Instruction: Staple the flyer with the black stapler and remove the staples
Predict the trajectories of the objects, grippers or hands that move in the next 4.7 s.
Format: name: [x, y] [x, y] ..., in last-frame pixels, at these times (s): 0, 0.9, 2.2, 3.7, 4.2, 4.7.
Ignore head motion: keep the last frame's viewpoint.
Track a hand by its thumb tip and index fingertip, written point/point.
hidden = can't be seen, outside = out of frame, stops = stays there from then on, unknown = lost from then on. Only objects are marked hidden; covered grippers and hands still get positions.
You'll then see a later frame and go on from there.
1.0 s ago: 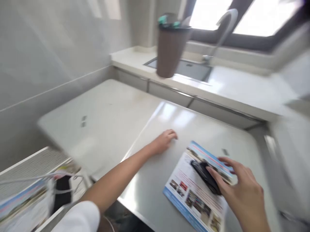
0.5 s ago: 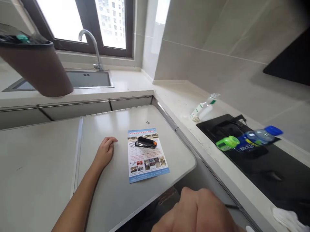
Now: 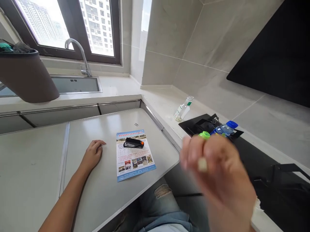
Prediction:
small green plastic bottle: [204, 135] [204, 135] [204, 135] [196, 138] [142, 188] [142, 177]
left hand: [100, 148]/[104, 145] [101, 147]/[105, 145] [102, 148]/[105, 146] [103, 147]/[106, 145] [143, 191]/[144, 177] [140, 182]/[143, 170]

